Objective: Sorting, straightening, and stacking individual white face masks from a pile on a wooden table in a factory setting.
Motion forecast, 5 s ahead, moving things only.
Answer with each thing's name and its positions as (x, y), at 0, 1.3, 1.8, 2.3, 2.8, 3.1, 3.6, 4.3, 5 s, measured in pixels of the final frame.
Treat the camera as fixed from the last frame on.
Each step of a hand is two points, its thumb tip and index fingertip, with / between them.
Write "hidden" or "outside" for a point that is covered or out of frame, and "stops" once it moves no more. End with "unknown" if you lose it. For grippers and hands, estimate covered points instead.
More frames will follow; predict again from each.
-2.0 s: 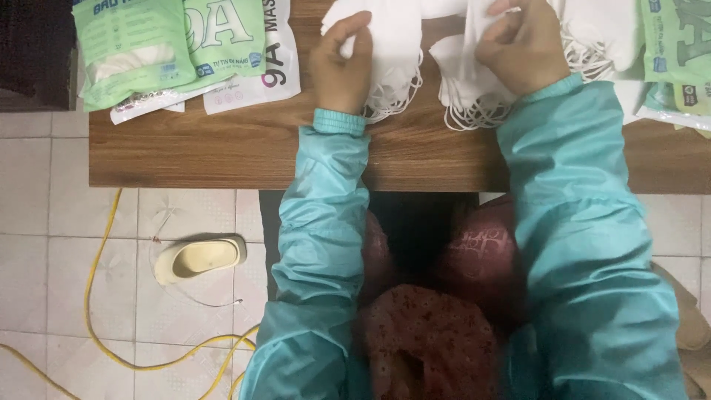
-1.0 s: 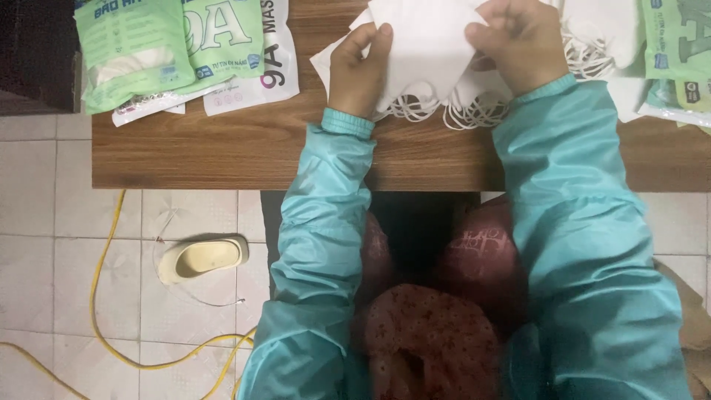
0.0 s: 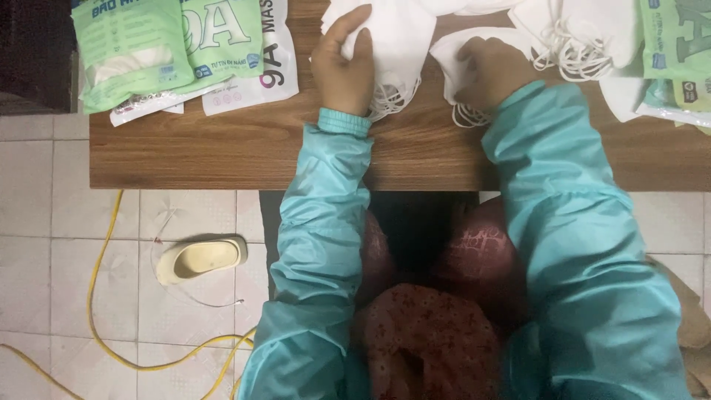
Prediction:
stack of white face masks: (389, 50) (398, 55) (407, 66) (409, 64) (408, 65) (397, 53) (397, 53) (397, 55) (409, 61)
white face mask: (461, 58) (456, 49) (413, 64) (423, 47) (418, 50) (400, 46) hidden hidden hidden
white face mask: hidden hidden hidden hidden hidden (463, 53) (466, 56) (484, 27) (417, 50)
left hand: (364, 35)/(367, 11) (389, 26)/(386, 18) (406, 32)/(401, 28) (389, 38)/(391, 28) (378, 24)/(389, 26) (369, 39)/outside (373, 40)/(376, 17) (377, 34)/(378, 20) (387, 32)/(386, 29)
right hand: (464, 97)/(464, 58) (466, 39)/(462, 23) (423, 62)/(419, 41) (465, 30)/(461, 10) (453, 34)/(464, 12) (457, 81)/(472, 37) (476, 82)/(478, 57) (490, 19)/(495, 14) (441, 39)/(436, 32)

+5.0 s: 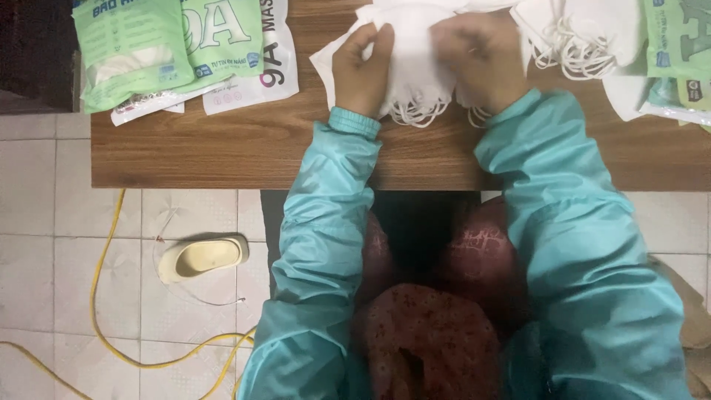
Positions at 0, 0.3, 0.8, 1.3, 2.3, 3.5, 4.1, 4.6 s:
stack of white face masks: (409, 61) (399, 54) (398, 57) (404, 61) (397, 50) (410, 66) (403, 53) (402, 53)
white face mask: hidden (465, 56) (487, 33) (415, 50) (400, 44) hidden hidden hidden
white face mask: hidden hidden hidden (502, 55) (463, 61) (415, 55) (408, 48) hidden
white face mask: hidden hidden hidden hidden hidden (512, 66) (459, 64) (463, 55)
left hand: (387, 32)/(386, 29) (364, 31)/(368, 26) (368, 44)/(361, 6) (403, 36)/(393, 25) (356, 32)/(361, 14) (401, 40)/(399, 22) (370, 37)/(371, 13) (371, 38)/(370, 12)
right hand: (441, 39)/(436, 32) (464, 86)/(479, 58) (491, 35)/(496, 23) (416, 67)/(413, 55) (465, 96)/(478, 66) (420, 72)/(416, 51) (466, 90)/(475, 59) (473, 74)/(477, 68)

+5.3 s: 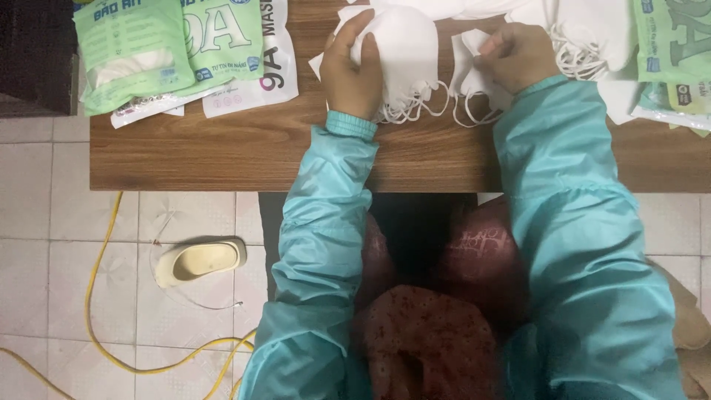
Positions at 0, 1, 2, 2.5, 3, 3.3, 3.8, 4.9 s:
stack of white face masks: (400, 58) (402, 59) (311, 32) (327, 34) (368, 43) (375, 52) (375, 48) (403, 61)
white face mask: (473, 67) (475, 48) hidden hidden hidden hidden hidden hidden
small pile of white face masks: (324, 68) (324, 68) (324, 68) (372, 68) (451, 50) (452, 62) (455, 61) (537, 48)
left hand: (369, 42)/(369, 14) (375, 41)/(381, 23) (283, 25)/(282, 8) (296, 23)/outside (319, 25)/(315, 8) (337, 29)/(339, 11) (337, 30)/(341, 12) (370, 26)/(360, 22)
right hand: (485, 59)/(486, 55) (499, 27)/(503, 20) (378, 115)/(374, 56) (353, 79)/(358, 62) (460, 87)/(459, 62) (479, 44)/(491, 17) (477, 60)/(504, 13) (447, 33)/(443, 26)

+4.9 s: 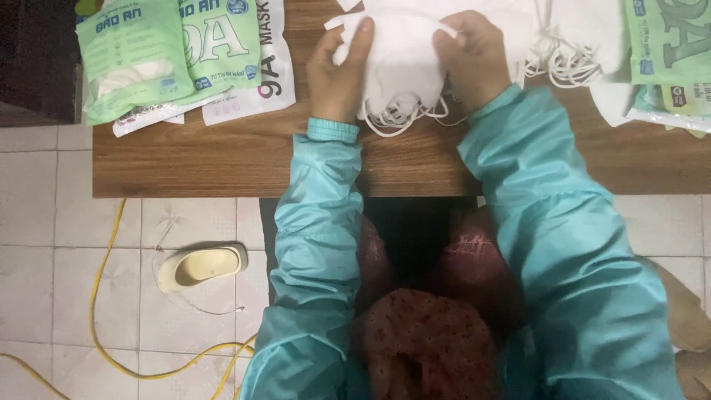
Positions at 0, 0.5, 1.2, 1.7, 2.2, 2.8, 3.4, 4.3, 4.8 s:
stack of white face masks: (400, 64) (391, 75) (381, 53) (380, 54) (391, 53) (411, 79) (398, 60) stops
left hand: (366, 31)/(357, 27) (352, 53)/(333, 26) (299, 18)/(330, 35) (304, 17)/(348, 47) (343, 15)/(354, 7) (411, 63)/(378, 23) (350, 22)/(371, 30) (342, 24)/(365, 26) (348, 23)/(372, 31)
right hand: (443, 36)/(439, 29) (395, 74)/(410, 33) (386, 84)/(401, 48) (386, 80)/(397, 52) (411, 66)/(428, 10) (418, 70)/(427, 18) (449, 32)/outside (429, 61)/(431, 10) (437, 44)/(439, 5)

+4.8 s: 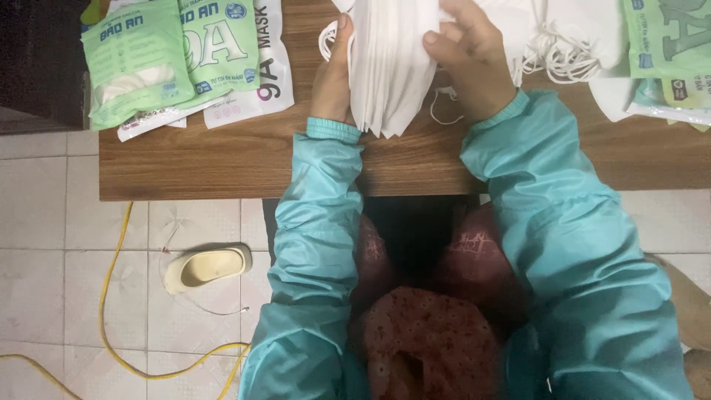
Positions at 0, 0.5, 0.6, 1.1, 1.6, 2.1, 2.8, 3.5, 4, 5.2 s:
stack of white face masks: (391, 61) (392, 65) (391, 65) (394, 66) (394, 66) (394, 66) (395, 66) (399, 66) (396, 68) (417, 32)
left hand: (344, 25)/(369, 33) (347, 26)/(366, 39) (347, 26)/(362, 35) (352, 26)/(363, 31) (353, 26)/(366, 33) (352, 28)/(364, 31) (352, 27)/(368, 36) (354, 26)/(367, 33) (351, 29)/(367, 34) (420, 64)/(405, 39)
right hand: (431, 43)/(432, 6) (429, 40)/(423, 15) (426, 44)/(424, 12) (429, 39)/(421, 24) (434, 41)/(420, 20) (424, 45)/(422, 19) (425, 55)/(423, 12) (429, 55)/(430, 2) (414, 64)/(415, 21) unknown

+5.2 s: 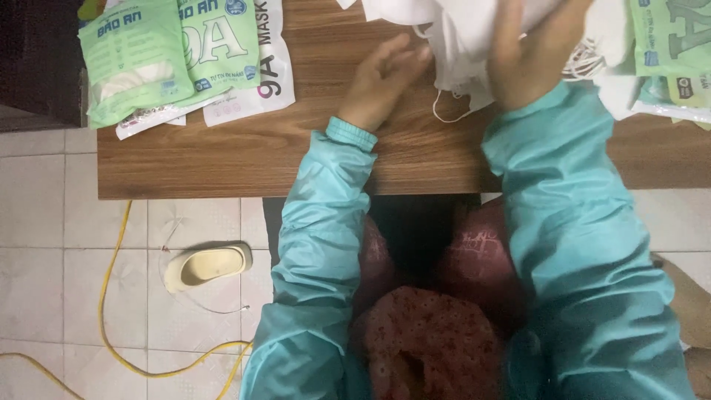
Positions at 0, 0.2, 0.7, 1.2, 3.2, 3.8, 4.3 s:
stack of white face masks: (419, 28) (423, 21) (405, 42) (403, 42) (550, 22) (473, 25) (467, 29)
green 9A mask bag: (673, 36) (673, 36) (673, 36) (673, 36) (448, 40) (397, 54) (378, 73)
left hand: (421, 60)/(406, 34) (413, 57)/(409, 33) (390, 54)/(367, 13) (386, 70)/(377, 32) (431, 77)/(423, 56) (451, 93)/(422, 52) (457, 98)/(418, 71)

